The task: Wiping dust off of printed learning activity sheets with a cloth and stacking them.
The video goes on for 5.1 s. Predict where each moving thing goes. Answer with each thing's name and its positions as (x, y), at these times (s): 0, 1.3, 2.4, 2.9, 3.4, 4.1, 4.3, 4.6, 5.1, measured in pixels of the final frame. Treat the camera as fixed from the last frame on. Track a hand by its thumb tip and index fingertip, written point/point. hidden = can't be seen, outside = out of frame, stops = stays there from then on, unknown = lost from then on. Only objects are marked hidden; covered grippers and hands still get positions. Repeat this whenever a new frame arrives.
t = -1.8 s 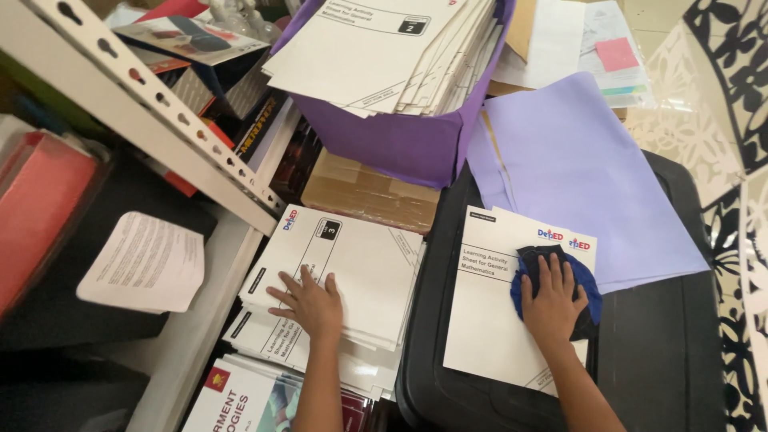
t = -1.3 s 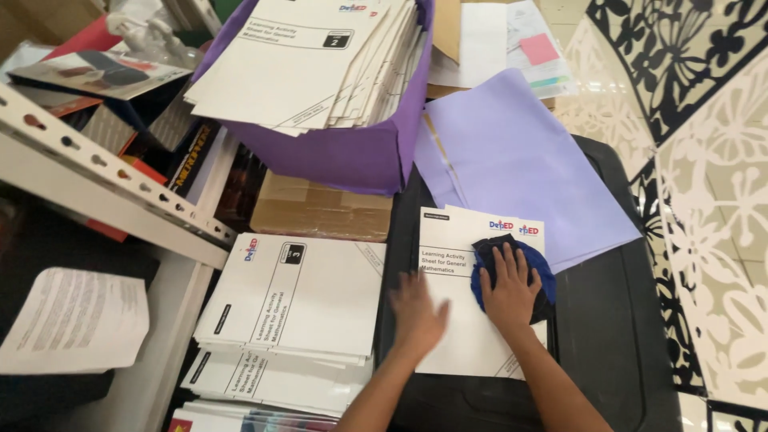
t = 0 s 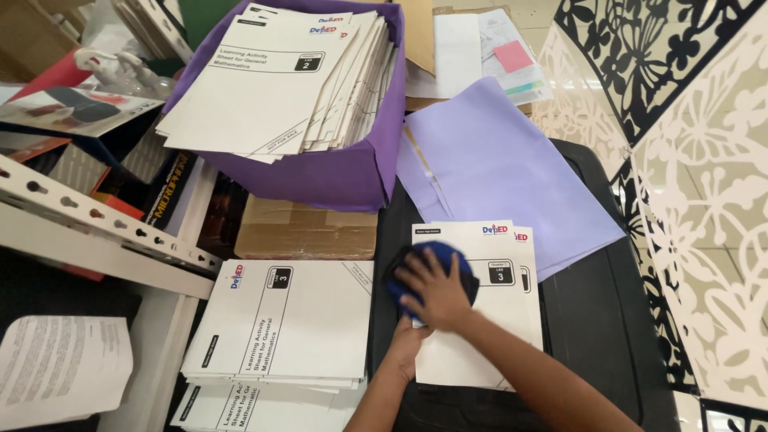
blue and black cloth: (432, 277) (455, 358) (437, 330) (454, 313) (470, 258) (426, 294) (442, 327) (514, 283) (410, 258)
white learning activity sheet: (467, 304) (477, 314) (463, 312) (467, 305) (468, 301) (465, 301) (462, 303) (453, 290) (425, 249)
left hand: (434, 325)/(426, 302) (423, 302)/(434, 280) (392, 312)/(392, 312) (397, 307)/(394, 318) (398, 308)/(398, 321) (393, 306)/(396, 318) (392, 305)/(393, 321) (390, 298)/(392, 309) (361, 283)/(371, 287)
right hand: (409, 291)/(410, 259) (433, 396)/(430, 340) (407, 340)/(411, 313) (426, 316)/(431, 283) (446, 252)/(463, 226) (402, 304)/(407, 270) (414, 346)/(411, 303) (483, 280)/(496, 253) (380, 280)/(377, 240)

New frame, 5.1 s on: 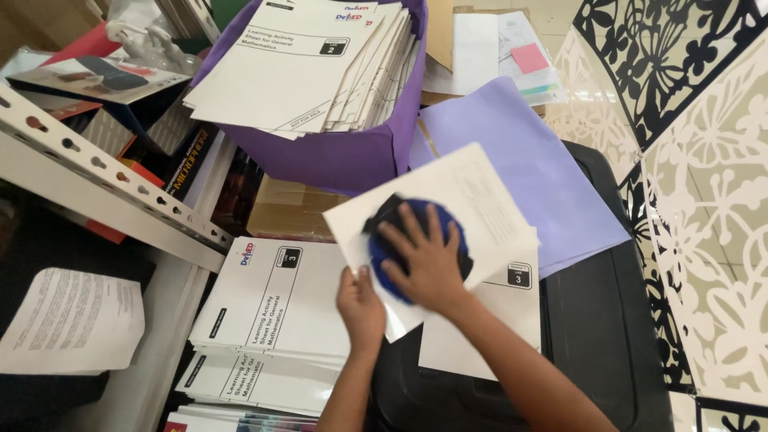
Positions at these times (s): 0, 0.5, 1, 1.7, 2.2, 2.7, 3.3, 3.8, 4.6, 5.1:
blue and black cloth: (415, 246) (406, 228) (419, 278) (420, 309) (397, 353) (411, 401) (485, 292) (510, 277) (463, 281) (535, 281)
white learning activity sheet: (430, 240) (382, 248) (209, 260) (323, 330) (302, 327) (299, 301) (289, 296) stops
white learning activity sheet: (490, 314) (490, 314) (490, 314) (490, 314) (490, 314) (490, 314) (490, 314) (492, 285) stops
left hand: (366, 268)/(375, 272) (318, 278)/(329, 283) (167, 360)/(169, 361) (252, 379)/(274, 374) (221, 335)/(235, 313) (291, 335)/(267, 321) (317, 307)/(255, 312) (454, 311)/(445, 281) (442, 308)/(445, 299) (442, 305)/(443, 280)
right hand: (385, 265)/(384, 226) (380, 249)/(388, 203) (422, 267)/(417, 257) (399, 262)/(384, 283) (380, 323)/(380, 334) (367, 365)/(364, 366) (476, 259)/(478, 249) (473, 265)/(488, 238) (433, 278)/(431, 256) (508, 272)/(518, 245)

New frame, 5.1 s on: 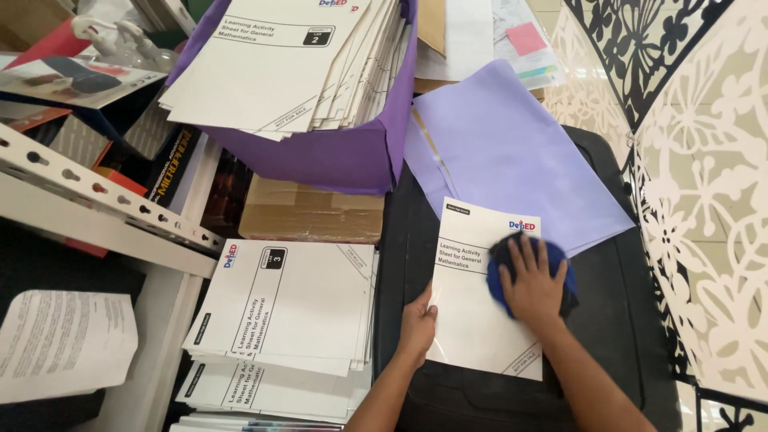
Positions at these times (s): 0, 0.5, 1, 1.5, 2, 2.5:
blue and black cloth: (530, 276) (456, 306) (492, 311) (568, 231) (431, 274) (443, 280)
white learning activity sheet: (486, 289) (486, 289) (469, 265) (459, 247) (441, 260) (441, 258)
left hand: (435, 306)/(436, 279) (415, 293)/(429, 288) (431, 285)/(420, 261) (401, 267)/(393, 259) (387, 280)/(382, 268) (387, 277)/(382, 266)
right hand: (502, 268)/(512, 240) (420, 326)/(420, 287) (504, 340)/(475, 302) (559, 218)/(558, 223) (397, 289)/(399, 254) (411, 294)/(413, 260)

